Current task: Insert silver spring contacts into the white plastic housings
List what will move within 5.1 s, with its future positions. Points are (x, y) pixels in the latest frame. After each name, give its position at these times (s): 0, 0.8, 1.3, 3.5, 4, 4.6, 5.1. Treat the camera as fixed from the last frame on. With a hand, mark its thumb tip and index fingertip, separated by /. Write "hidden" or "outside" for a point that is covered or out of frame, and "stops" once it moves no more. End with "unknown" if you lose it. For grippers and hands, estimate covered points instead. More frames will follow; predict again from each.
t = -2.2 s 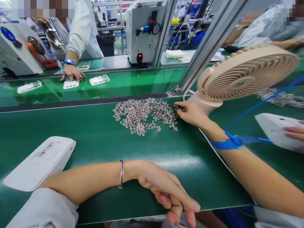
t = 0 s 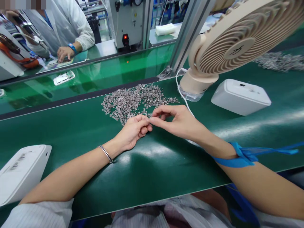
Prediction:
white plastic housing: (241, 97) (241, 97) (241, 97) (241, 97) (241, 97) (241, 97) (169, 147)
left hand: (150, 121)/(149, 122) (163, 133)/(158, 134) (151, 123)/(151, 119) unknown
right hand: (153, 117)/(154, 120) (157, 114)/(157, 120) (163, 103)/(160, 106) unknown

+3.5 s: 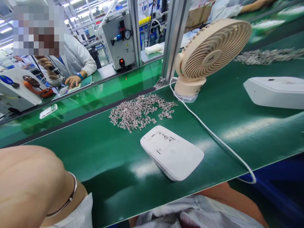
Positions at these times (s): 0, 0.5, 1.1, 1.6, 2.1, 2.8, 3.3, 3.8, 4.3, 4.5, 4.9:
white plastic housing: (171, 152) (171, 152) (171, 152) (178, 149) (192, 157) (175, 148) (176, 146) (177, 147) (177, 148) (177, 150) (169, 149)
silver spring contact: hidden hidden hidden (174, 105) (195, 115) (180, 139) (183, 137) (185, 136) (188, 136) (187, 136) hidden

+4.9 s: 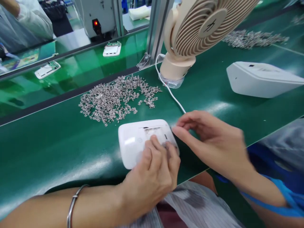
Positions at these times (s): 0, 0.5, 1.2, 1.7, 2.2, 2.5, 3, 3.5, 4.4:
white plastic housing: (148, 143) (80, 161) outside outside outside outside outside outside hidden
white plastic housing: (262, 79) (262, 79) (251, 77) (155, 153) (142, 147) (118, 147) (129, 143) (127, 140) (128, 141)
silver spring contact: hidden hidden hidden hidden hidden hidden (135, 105) (134, 129) (135, 127)
left hand: (162, 163)/(171, 142) (99, 161)/(113, 138) (51, 113)/(56, 105) (139, 176)/(147, 153) (120, 166)/(124, 153) (150, 187)/(133, 168) (133, 167)/(142, 143) (132, 163)/(137, 140) (133, 161)/(137, 141)

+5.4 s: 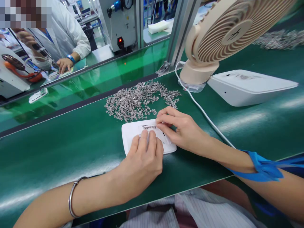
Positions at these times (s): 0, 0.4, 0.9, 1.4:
right hand: (161, 123)/(157, 129) (164, 124)/(155, 127) (165, 129)/(154, 130) (159, 124)/(158, 123)

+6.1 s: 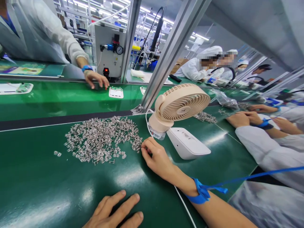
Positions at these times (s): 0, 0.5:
right hand: (144, 146)/(143, 152) (147, 139)/(148, 134)

